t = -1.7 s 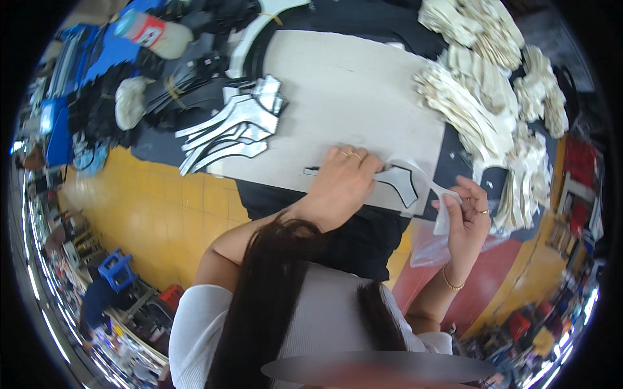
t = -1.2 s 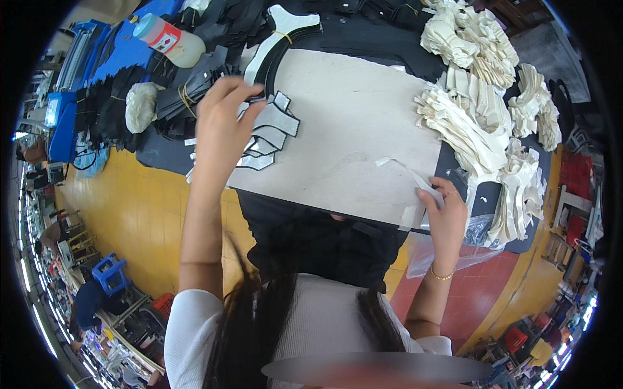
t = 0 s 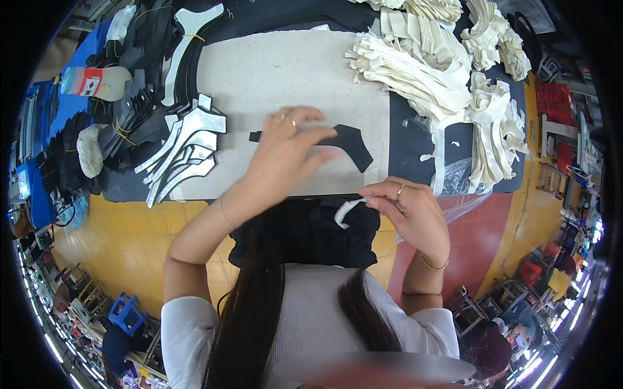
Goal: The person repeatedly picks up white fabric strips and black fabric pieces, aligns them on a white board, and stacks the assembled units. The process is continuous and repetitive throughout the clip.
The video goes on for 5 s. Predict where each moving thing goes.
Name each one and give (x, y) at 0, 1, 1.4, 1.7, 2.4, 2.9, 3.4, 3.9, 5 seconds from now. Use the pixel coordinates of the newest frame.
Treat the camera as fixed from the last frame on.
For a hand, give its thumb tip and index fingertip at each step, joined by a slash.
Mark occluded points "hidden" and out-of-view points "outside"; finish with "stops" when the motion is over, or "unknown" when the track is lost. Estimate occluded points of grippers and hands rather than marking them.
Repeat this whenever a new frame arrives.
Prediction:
white Y-shaped fabric strip: (358, 202) (323, 151) (323, 148) (320, 148) (319, 146) (326, 146) (326, 143) (326, 142) (332, 142)
black Y-shaped fabric piece: (341, 137) (325, 139) (325, 139) (325, 139) (325, 139) (325, 139) (325, 139) (325, 139) (334, 135)
left hand: (337, 157)/(336, 137) (258, 145)/(260, 151) (257, 142)/(257, 152) (258, 144)/(256, 154) (254, 153)/(245, 155) (290, 178)/(284, 144) (306, 180)/(310, 151) (312, 180)/(313, 152) (340, 182)/(350, 150)
right hand: (369, 201)/(368, 191) (338, 151)/(346, 152) (346, 148)/(351, 152) (343, 147)/(348, 150) (340, 145)/(346, 148) (349, 150)/(355, 143) (353, 147)/(360, 135) (352, 143)/(361, 130) (367, 155)/(374, 143)

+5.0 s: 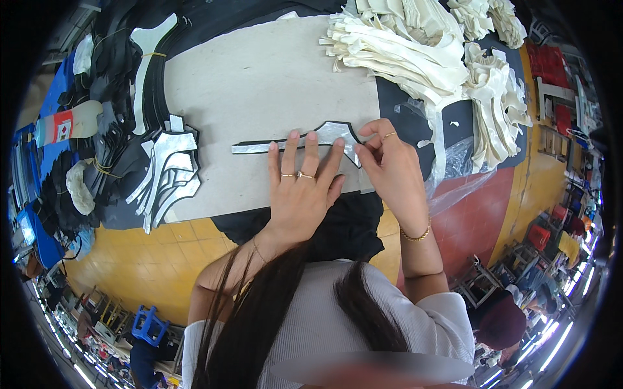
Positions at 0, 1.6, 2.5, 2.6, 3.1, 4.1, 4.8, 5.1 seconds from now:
left hand: (335, 177)/(341, 144) (326, 179)/(320, 144) (335, 182)/(331, 149) (336, 182)/(331, 150) (336, 179)/(331, 147) (337, 178)/(332, 148) (334, 175)/(343, 153) (335, 176)/(344, 154)
right hand: (359, 147)/(366, 133) (346, 151)/(355, 119) (336, 135)/(343, 127) (338, 132)/(344, 127) (344, 130)/(348, 121) (344, 125)/(345, 117) (351, 130)/(356, 122) (349, 131)/(352, 122)

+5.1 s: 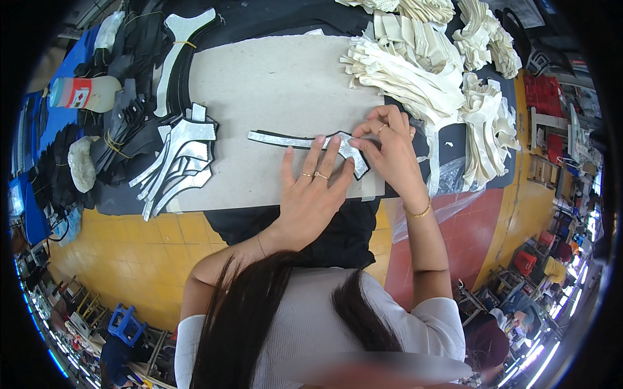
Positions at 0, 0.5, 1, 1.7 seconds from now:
right hand: (355, 143)/(359, 136) (352, 151)/(355, 146) (352, 136)/(369, 127) (346, 123)/(361, 120)

